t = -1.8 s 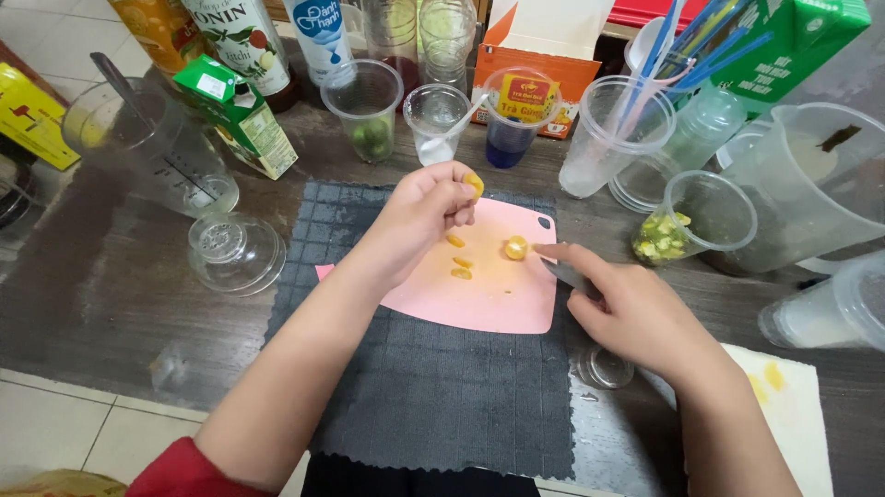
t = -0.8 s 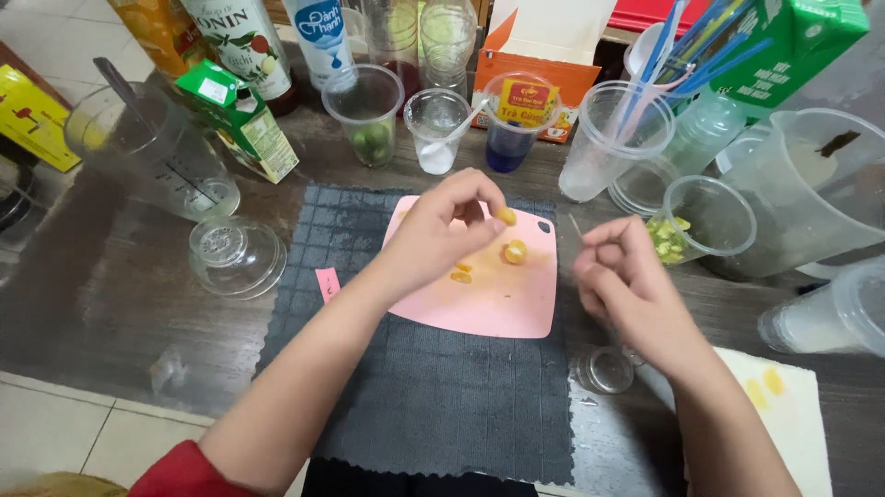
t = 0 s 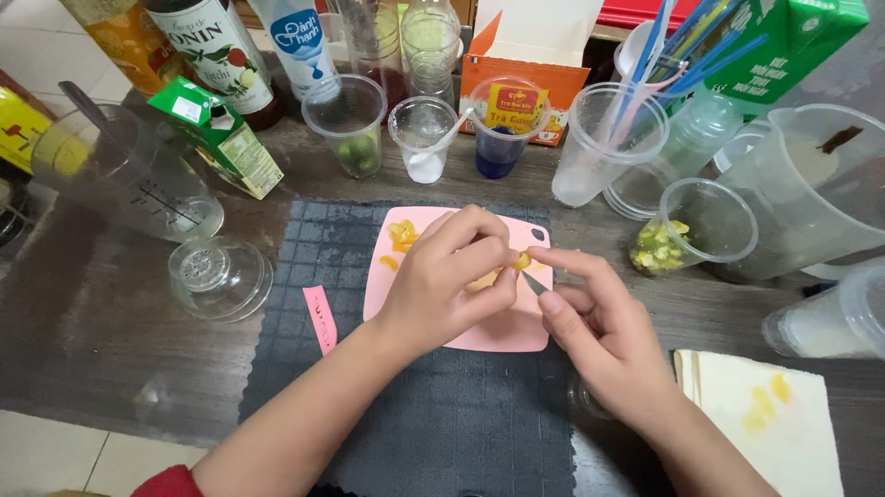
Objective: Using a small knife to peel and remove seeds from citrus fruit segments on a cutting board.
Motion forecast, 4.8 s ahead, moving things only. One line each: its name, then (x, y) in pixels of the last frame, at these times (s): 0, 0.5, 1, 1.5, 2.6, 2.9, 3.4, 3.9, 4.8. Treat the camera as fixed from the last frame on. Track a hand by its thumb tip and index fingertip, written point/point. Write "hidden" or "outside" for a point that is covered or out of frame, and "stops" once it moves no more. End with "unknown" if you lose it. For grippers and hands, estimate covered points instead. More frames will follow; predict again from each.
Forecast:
left hand: (510, 263)/(504, 268) (509, 261)/(494, 273) (515, 266)/(507, 275) (518, 269)/(508, 284) (520, 269)/(497, 283) (519, 267)/(494, 281) (523, 260)/(516, 268) (524, 258)/(525, 257) (526, 264)/(524, 271)
right hand: (548, 301)/(532, 258) (548, 296)/(528, 266) (554, 297)/(538, 260) (552, 301)/(532, 272) (554, 303)/(536, 267) (557, 297)/(541, 270) (563, 302)/(548, 256) stops

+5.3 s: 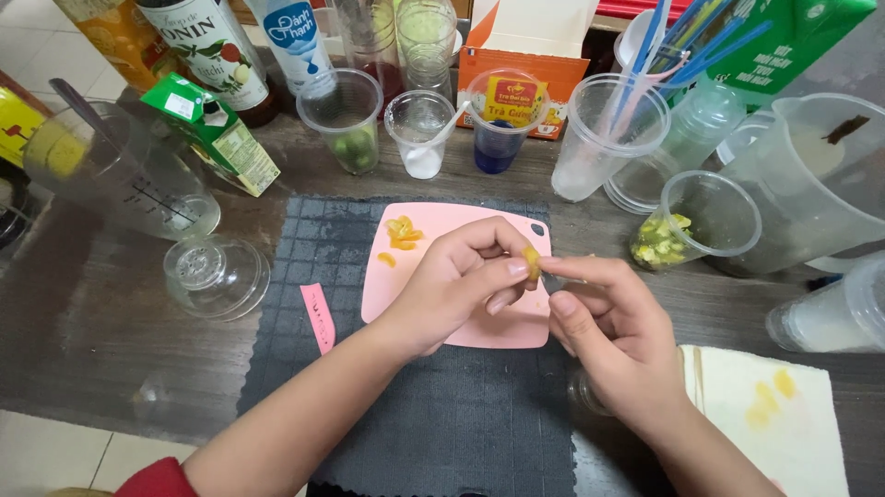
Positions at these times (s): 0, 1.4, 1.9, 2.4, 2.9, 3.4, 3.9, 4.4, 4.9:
left hand: (526, 264)/(525, 271) (524, 264)/(525, 274) (524, 267)/(525, 273) (523, 265)/(524, 268) (522, 265)/(522, 272) (522, 262)/(520, 267) (519, 263)/(518, 266) (517, 272)/(516, 276) (512, 270)/(506, 273)

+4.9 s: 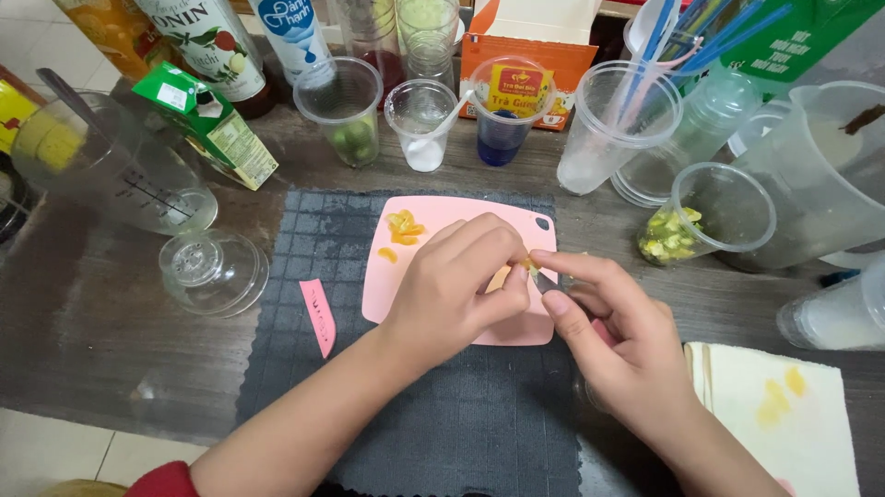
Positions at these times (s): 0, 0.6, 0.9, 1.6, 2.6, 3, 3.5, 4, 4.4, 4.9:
small paring knife: (545, 284) (549, 281) (556, 275) (554, 280) (552, 281) (564, 264) (545, 278) (554, 284) (568, 277) (543, 299)
left hand: (517, 267)/(511, 270) (516, 264)/(508, 276) (516, 264)/(506, 274) (519, 256)/(532, 255) (521, 265)/(509, 280) (518, 260)/(510, 267) (526, 264)/(516, 274) (534, 269)/(530, 275) (530, 263)/(529, 269) (534, 265)/(550, 278)
right hand: (549, 302)/(536, 264) (554, 297)/(539, 266) (563, 295)/(548, 260) (562, 296)/(552, 249) (558, 297)/(544, 267) (569, 278)/(554, 249) (555, 294)/(538, 254) (568, 301)/(543, 261) (580, 293)/(552, 258) (558, 315)/(542, 250)

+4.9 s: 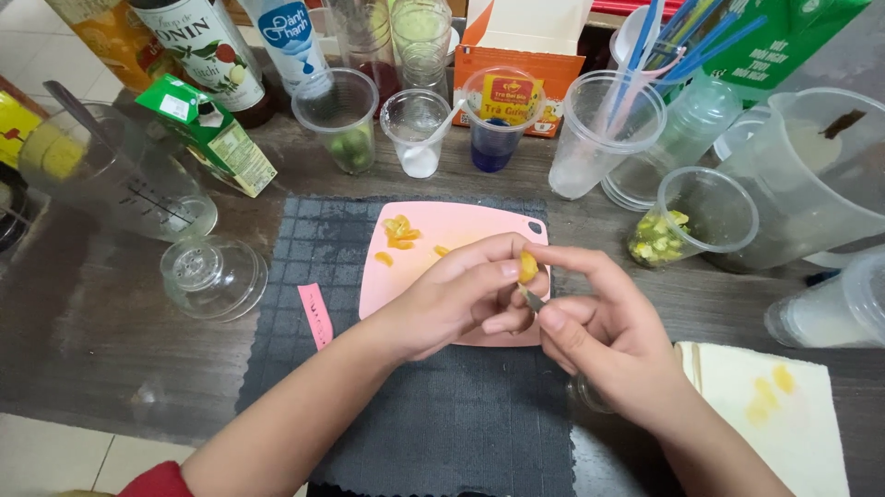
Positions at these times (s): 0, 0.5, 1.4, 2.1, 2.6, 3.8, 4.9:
small paring knife: (534, 301) (534, 307) (561, 264) (564, 286) (566, 271) (571, 288) (532, 292)
orange citrus segment: (527, 266) (520, 285) (480, 267) (439, 201) (462, 219) (543, 285) (517, 242)
left hand: (524, 267)/(540, 280) (517, 288)/(522, 298) (474, 273)/(478, 279) (437, 200)/(442, 208) (457, 217)/(458, 224) (529, 279)/(537, 297) (513, 250)/(516, 254)
right hand: (548, 316)/(533, 253) (548, 318)/(528, 274) (562, 280)/(562, 267) (557, 285)/(527, 281) (566, 272)/(552, 265) (557, 288)/(548, 273) (541, 308)/(535, 257)

